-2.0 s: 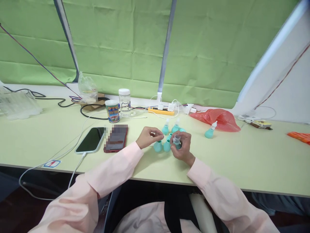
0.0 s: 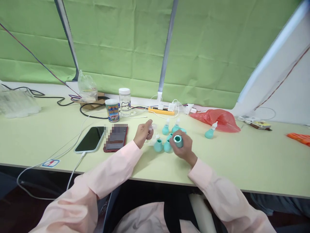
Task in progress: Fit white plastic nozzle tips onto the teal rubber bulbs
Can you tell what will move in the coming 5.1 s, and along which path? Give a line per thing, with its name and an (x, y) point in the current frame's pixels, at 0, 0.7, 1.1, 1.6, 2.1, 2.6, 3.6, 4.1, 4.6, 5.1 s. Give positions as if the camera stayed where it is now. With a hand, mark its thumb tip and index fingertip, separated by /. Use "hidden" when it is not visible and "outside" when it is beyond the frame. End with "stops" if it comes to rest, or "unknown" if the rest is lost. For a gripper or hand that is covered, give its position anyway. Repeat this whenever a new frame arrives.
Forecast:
teal rubber bulb: (178, 141) (194, 133) stops
teal rubber bulb: (209, 134) (209, 134) (208, 130) (205, 124) (175, 146) (172, 148) (177, 142) (177, 145) (174, 143) (175, 142)
translucent white nozzle tip: (214, 126) (214, 126) (214, 126) (208, 120) (166, 140) (165, 144) (171, 136) stops
left hand: (152, 120)/(149, 131) (154, 137)/(149, 135) (155, 138)/(150, 135) (161, 133)/(157, 130) (168, 142)/(164, 148) (163, 138)/(156, 144) (165, 137)/(164, 135) (170, 141)/(169, 141) (168, 139)/(169, 139) (168, 138)/(167, 139)
right hand: (172, 141)/(175, 139) (192, 129)/(195, 128) (207, 128)/(219, 122) (199, 123)/(211, 115) (169, 145)/(169, 138) (166, 149)/(165, 141) (170, 142)/(171, 133) stops

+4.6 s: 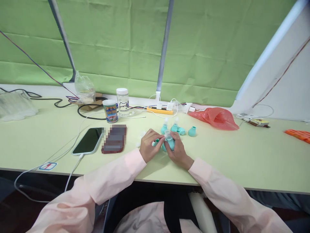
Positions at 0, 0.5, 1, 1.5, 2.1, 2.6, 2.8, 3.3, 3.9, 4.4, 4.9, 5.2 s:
teal rubber bulb: (170, 143) (172, 142) (180, 139) (174, 143) (169, 147) (186, 130) (195, 122) (205, 127) (201, 132) stops
teal rubber bulb: (174, 128) (174, 128) (174, 128) (174, 128) (174, 128) (174, 128) (174, 128) (174, 128) (174, 128) (180, 132) (164, 148) (167, 150)
translucent white nozzle tip: (167, 135) (167, 135) (173, 131) (163, 138) (160, 144) hidden hidden hidden hidden hidden hidden hidden
translucent white nozzle tip: (176, 120) (176, 120) (176, 120) (176, 120) (176, 120) (176, 120) (176, 120) (176, 120) (177, 124) (178, 128) (161, 146) (164, 143)
left hand: (165, 139)/(166, 139) (165, 138)/(164, 139) (155, 129)/(155, 131) (156, 131)/(156, 131) (164, 137)/(157, 147) (158, 128)/(153, 136) (156, 133)/(151, 131) (152, 139)/(151, 134) (153, 139)/(152, 134) (158, 132)/(156, 131) (164, 140)/(158, 149) (157, 128)/(154, 141)
right hand: (166, 143)/(169, 134) (167, 142)/(169, 133) (173, 138)/(175, 129) (166, 143)/(168, 137) (162, 149)/(164, 142) (178, 129)/(181, 127) (190, 121)/(192, 118) (205, 124)/(207, 123) (175, 124)/(173, 118) (173, 133)/(170, 131) (161, 151)/(158, 153) (163, 152)/(155, 149)

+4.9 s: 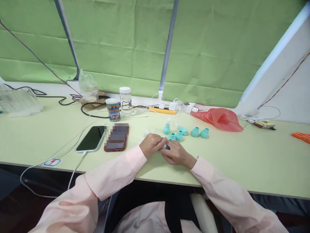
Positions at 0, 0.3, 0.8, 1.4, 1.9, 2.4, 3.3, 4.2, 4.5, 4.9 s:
teal rubber bulb: (168, 148) (170, 150) (174, 144) (170, 142) (169, 146) (170, 148) (174, 148) stops
translucent white nozzle tip: (164, 146) (167, 143) (171, 139) (169, 135) stops
left hand: (167, 140)/(160, 149) (160, 128)/(157, 141) (153, 139)/(155, 133) (167, 139)/(166, 138) (166, 136)/(168, 136) (165, 137)/(168, 136) (164, 139)/(165, 139) (168, 139)/(167, 136) (166, 137)/(168, 137) (165, 134)/(167, 134)
right hand: (163, 151)/(160, 152) (166, 152)/(158, 149) (169, 143)/(169, 136) (168, 141)/(169, 131) (169, 138)/(169, 129) (170, 135)/(171, 131) stops

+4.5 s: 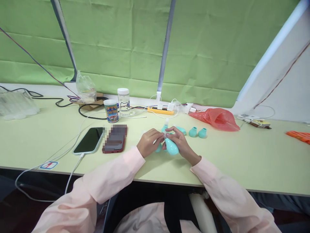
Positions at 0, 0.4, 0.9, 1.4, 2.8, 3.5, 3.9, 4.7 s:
teal rubber bulb: (172, 148) (173, 147) (174, 145) (175, 147) (176, 152) (171, 152) (188, 135) (187, 140)
translucent white nozzle tip: (165, 136) (165, 135) (168, 132) (168, 133) (164, 143) (162, 146) (153, 132) hidden
left hand: (164, 138)/(166, 137) (163, 134)/(165, 134) (150, 133)/(153, 134) (150, 128)/(152, 132) (169, 144)/(161, 148) (164, 135)/(156, 146) (159, 132)/(154, 133) (152, 137)/(155, 133)
right hand: (167, 134)/(168, 132) (168, 133)/(168, 130) (171, 132)/(172, 128) (170, 134)/(170, 130) (168, 152)/(172, 144) (165, 154)/(165, 155) (185, 133)/(182, 133) (181, 128)/(179, 128)

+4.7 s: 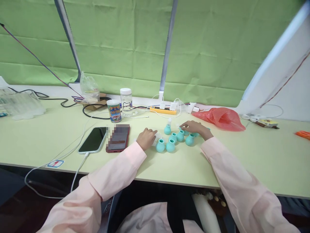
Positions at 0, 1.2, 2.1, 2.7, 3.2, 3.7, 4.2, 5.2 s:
teal rubber bulb: (186, 132) (171, 148) (173, 141) stops
translucent white nozzle tip: hidden (161, 141) (166, 133) (167, 130) (166, 131) (167, 130) (166, 131) (163, 136)
left hand: (154, 137)/(157, 132) (152, 120)/(150, 132) (166, 136)/(165, 139) (166, 135)/(167, 135) (164, 134)/(165, 138) (166, 136)/(165, 134) (162, 135)/(162, 136) (155, 130)/(159, 129)
right hand: (183, 128)/(181, 127) (166, 151)/(164, 146) (169, 143)/(173, 137) (170, 141)/(174, 137) (169, 143)/(174, 139) (169, 140)/(174, 136) stops

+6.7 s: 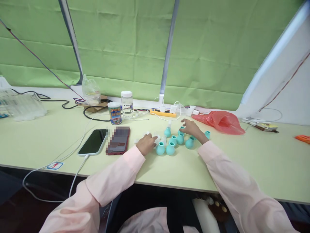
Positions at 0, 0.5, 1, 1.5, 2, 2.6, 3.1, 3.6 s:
teal rubber bulb: (168, 133) (168, 132) (172, 143) (174, 147) (180, 149) (171, 148) hidden (175, 147)
translucent white nozzle tip: (170, 124) (170, 124) (163, 138) (166, 140) (170, 136) (165, 136) stops
left hand: (155, 144)/(157, 138) (151, 142)/(157, 136) (156, 135)/(158, 140) (153, 123)/(152, 136) (156, 134)/(154, 132) (164, 139)/(162, 141) (163, 139)/(165, 136) (163, 137)/(164, 138)
right hand: (180, 129)/(181, 122) (168, 126)/(171, 128) (164, 145)/(165, 142) (165, 146)/(167, 147) (168, 140)/(170, 137) (169, 136)/(165, 144) (172, 134)/(167, 141) (170, 135)/(165, 141)

